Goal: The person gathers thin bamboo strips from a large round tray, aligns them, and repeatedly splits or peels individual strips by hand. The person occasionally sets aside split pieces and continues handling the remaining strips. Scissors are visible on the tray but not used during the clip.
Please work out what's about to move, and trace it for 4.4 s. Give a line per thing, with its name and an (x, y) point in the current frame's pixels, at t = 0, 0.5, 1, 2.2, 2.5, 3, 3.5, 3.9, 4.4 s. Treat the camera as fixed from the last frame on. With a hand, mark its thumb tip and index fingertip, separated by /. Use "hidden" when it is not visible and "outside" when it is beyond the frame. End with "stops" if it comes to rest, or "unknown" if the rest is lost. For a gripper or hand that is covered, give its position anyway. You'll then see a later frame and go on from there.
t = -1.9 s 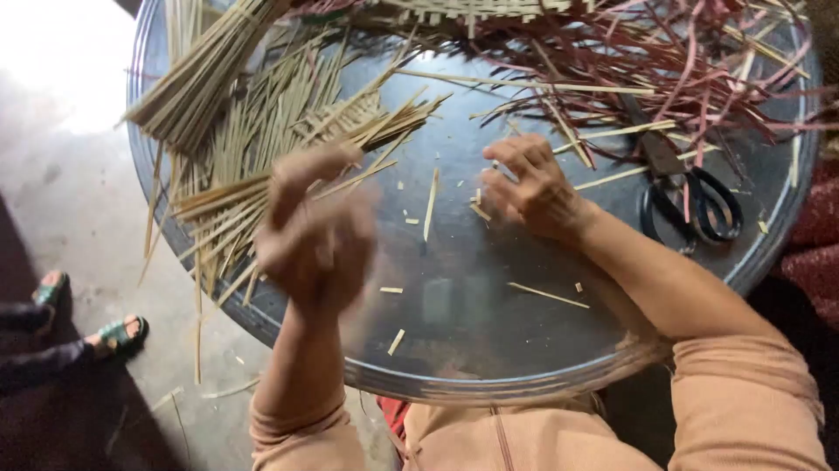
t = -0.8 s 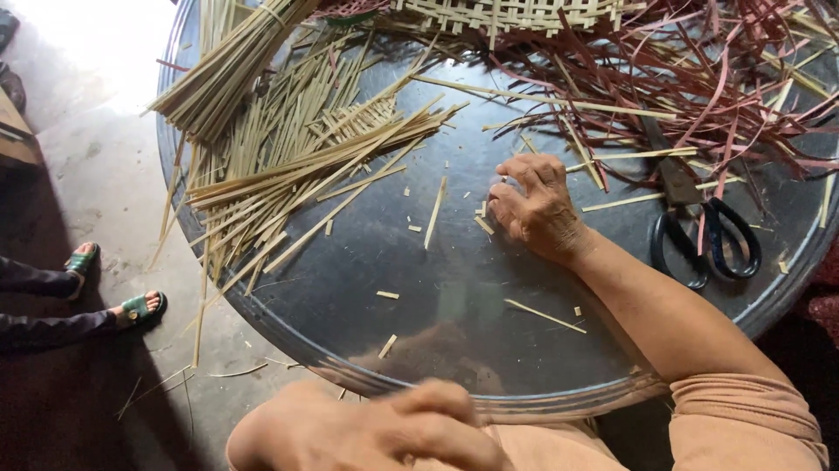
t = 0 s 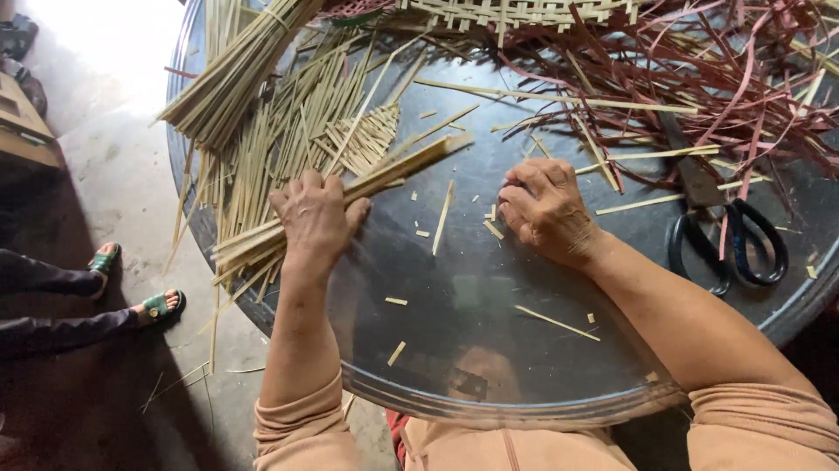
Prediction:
bunch of thin bamboo strips: (343, 196) (365, 225) (300, 136) (409, 126) (506, 149) (535, 163) (501, 173) (480, 167) (473, 180)
left hand: (367, 205)/(335, 196) (364, 229)/(354, 227) (231, 108)/(228, 94) (428, 152)/(426, 143) (507, 197)/(513, 184) (526, 219)/(534, 211) (509, 211)/(499, 204) (494, 197)/(485, 189) (490, 198)/(489, 193)
right hand: (497, 203)/(503, 198) (498, 202)/(501, 198) (504, 199)/(505, 196) (530, 187)/(540, 196) (568, 160)/(569, 137) (599, 158)/(603, 164) (581, 158)/(572, 163) (518, 175)/(511, 139) (525, 164)/(535, 171)

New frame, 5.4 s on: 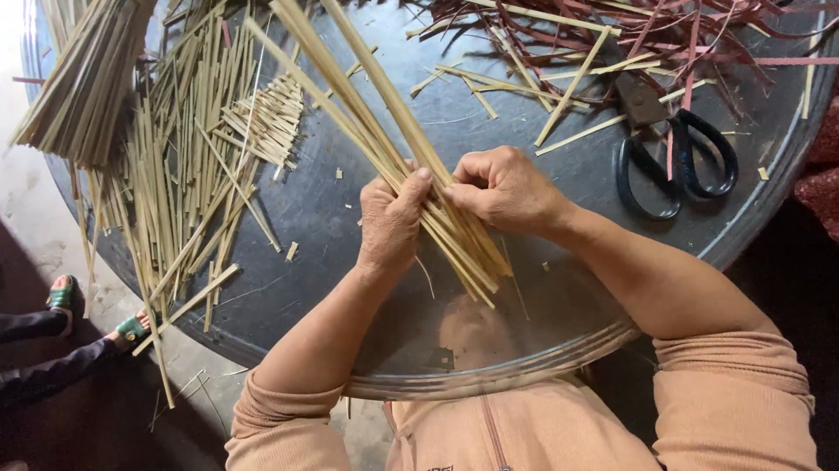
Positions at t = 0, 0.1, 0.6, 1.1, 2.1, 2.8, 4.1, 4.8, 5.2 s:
bunch of thin bamboo strips: (393, 157) (388, 148) (364, 162) (349, 172) (363, 170) (380, 179) (385, 182) (392, 182) (387, 187)
small woven bamboo piece: (267, 120) (267, 120) (267, 120) (267, 120) (267, 120) (243, 98) (226, 102) stops
left hand: (428, 166)/(431, 191) (418, 162)/(421, 189) (380, 188)/(372, 165) (359, 178)/(315, 125) (391, 203)/(375, 173) (304, 136)/(271, 108) (414, 180)/(403, 147) (406, 172)/(389, 148) (389, 172)/(380, 134)
right hand: (450, 189)/(457, 199) (448, 191)/(454, 201) (454, 209)/(435, 172) (449, 202)/(429, 168) (444, 209)/(425, 175) (439, 210)/(432, 183) (456, 189)/(441, 155) (447, 190)/(446, 157) (448, 216)/(452, 202)

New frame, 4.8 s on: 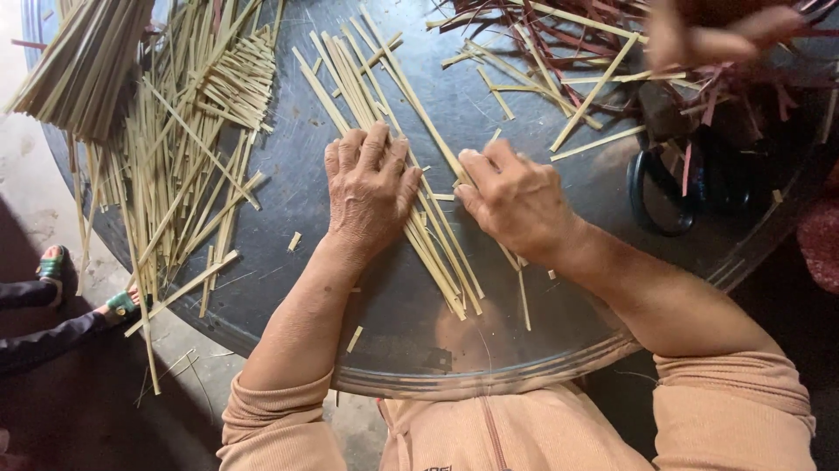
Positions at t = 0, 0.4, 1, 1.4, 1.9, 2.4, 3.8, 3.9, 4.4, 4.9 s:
bunch of thin bamboo strips: (404, 177) (399, 182) (395, 186) (402, 190) (398, 190) (388, 185) (395, 182) (393, 181) (417, 158) (424, 149)
left hand: (418, 168)/(403, 141) (401, 166)/(396, 126) (394, 161)/(387, 139) (408, 166)/(407, 155) (371, 152)/(368, 145) (358, 140)/(343, 129) (372, 155)/(351, 122) (373, 165)/(352, 136) (375, 167)/(376, 139) (376, 165)/(368, 148)
right hand: (460, 189)/(461, 155) (458, 215)/(463, 201) (470, 197)/(473, 194) (478, 187)/(490, 187) (450, 213)/(445, 217) (446, 220)/(445, 224) (469, 175)/(481, 167) (440, 196)/(434, 182) (459, 203)/(445, 172) (435, 213)/(422, 198)

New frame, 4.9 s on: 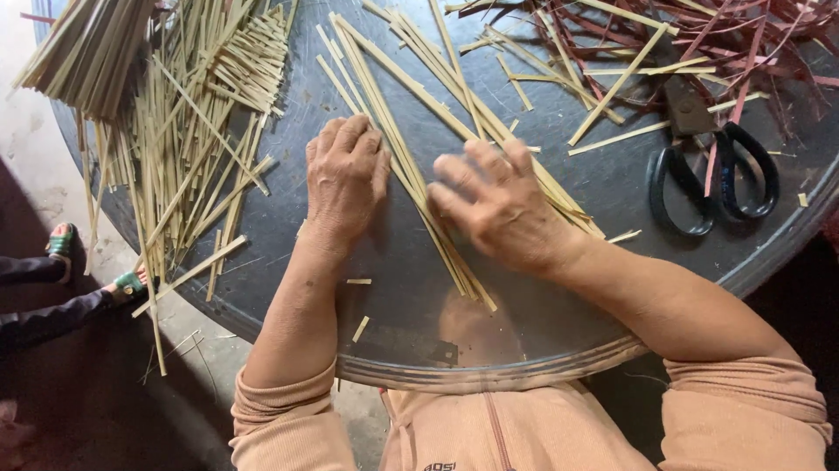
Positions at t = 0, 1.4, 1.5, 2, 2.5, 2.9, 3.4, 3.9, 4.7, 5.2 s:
bunch of thin bamboo strips: (439, 137) (463, 119) stops
left hand: (388, 152)/(381, 135) (398, 157)/(382, 129) (393, 157)/(378, 127) (393, 152)/(378, 135) (376, 144)/(367, 116) (375, 146)/(363, 122) (382, 149)/(373, 129) stops
right hand: (448, 204)/(435, 188) (447, 220)/(440, 202) (449, 215)/(442, 199) (444, 212)/(444, 200) (451, 221)/(446, 213) (446, 223)/(441, 215) (439, 226)/(433, 218) (436, 236)/(423, 224) (451, 222)/(444, 214) (444, 223)/(456, 219)

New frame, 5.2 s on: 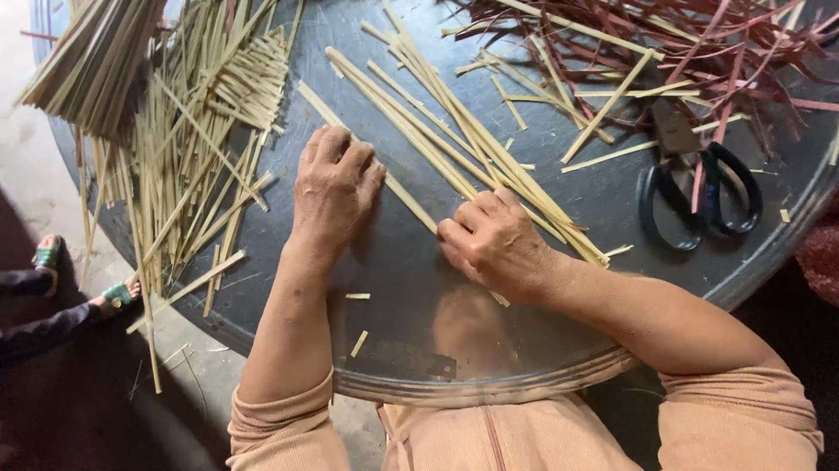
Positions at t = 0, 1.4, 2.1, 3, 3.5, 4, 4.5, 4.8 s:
single thin bamboo strip: (402, 195) (402, 188) (403, 190) (424, 205) (422, 204) (405, 196) (302, 174) (300, 197)
single thin bamboo strip: (405, 192) (404, 184) (406, 185) (428, 198) (426, 196) (420, 178) stops
left hand: (380, 164)/(368, 152) (382, 165)/(366, 146) (385, 165)/(373, 150) (411, 182)/(403, 185) (408, 187)/(395, 161) (431, 201)/(419, 199) (428, 188)/(404, 190) (418, 190)/(398, 206)
right hand: (441, 241)/(453, 237) (450, 245)/(462, 238) (455, 235)/(459, 230) (473, 232)/(477, 234) (455, 236)/(467, 237) (474, 221)/(484, 228) (470, 198)/(477, 207) (486, 183)/(483, 194)

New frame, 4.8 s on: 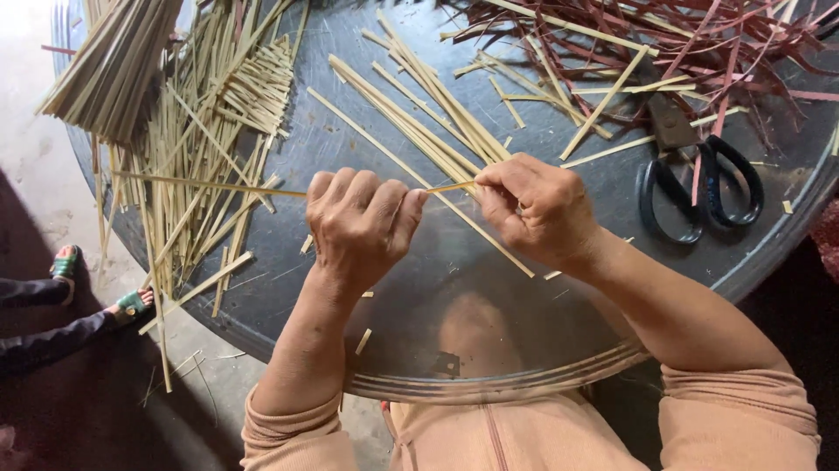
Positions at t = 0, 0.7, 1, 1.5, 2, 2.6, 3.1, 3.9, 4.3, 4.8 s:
single thin bamboo strip: (304, 195) (274, 115) (242, 135) (264, 150) (502, 104) (342, 208) (367, 232) (403, 244) (388, 201) (383, 193)
left hand: (417, 186)/(399, 203) (275, 144)/(288, 145) (330, 160)/(311, 151) (351, 170)/(352, 166) (379, 211)/(402, 191) (419, 193)/(428, 172) (474, 199)/(490, 186) (498, 197)/(526, 164) (496, 191)/(516, 178) (502, 206)/(516, 212)
right hand: (484, 180)/(481, 190) (573, 83)/(572, 86) (455, 213)/(451, 209) (482, 191)/(482, 202) (545, 119)/(553, 81) (502, 144)/(501, 150) (518, 163)/(513, 174) (522, 181)/(518, 175) (522, 191)/(507, 188) (515, 213)/(513, 219)

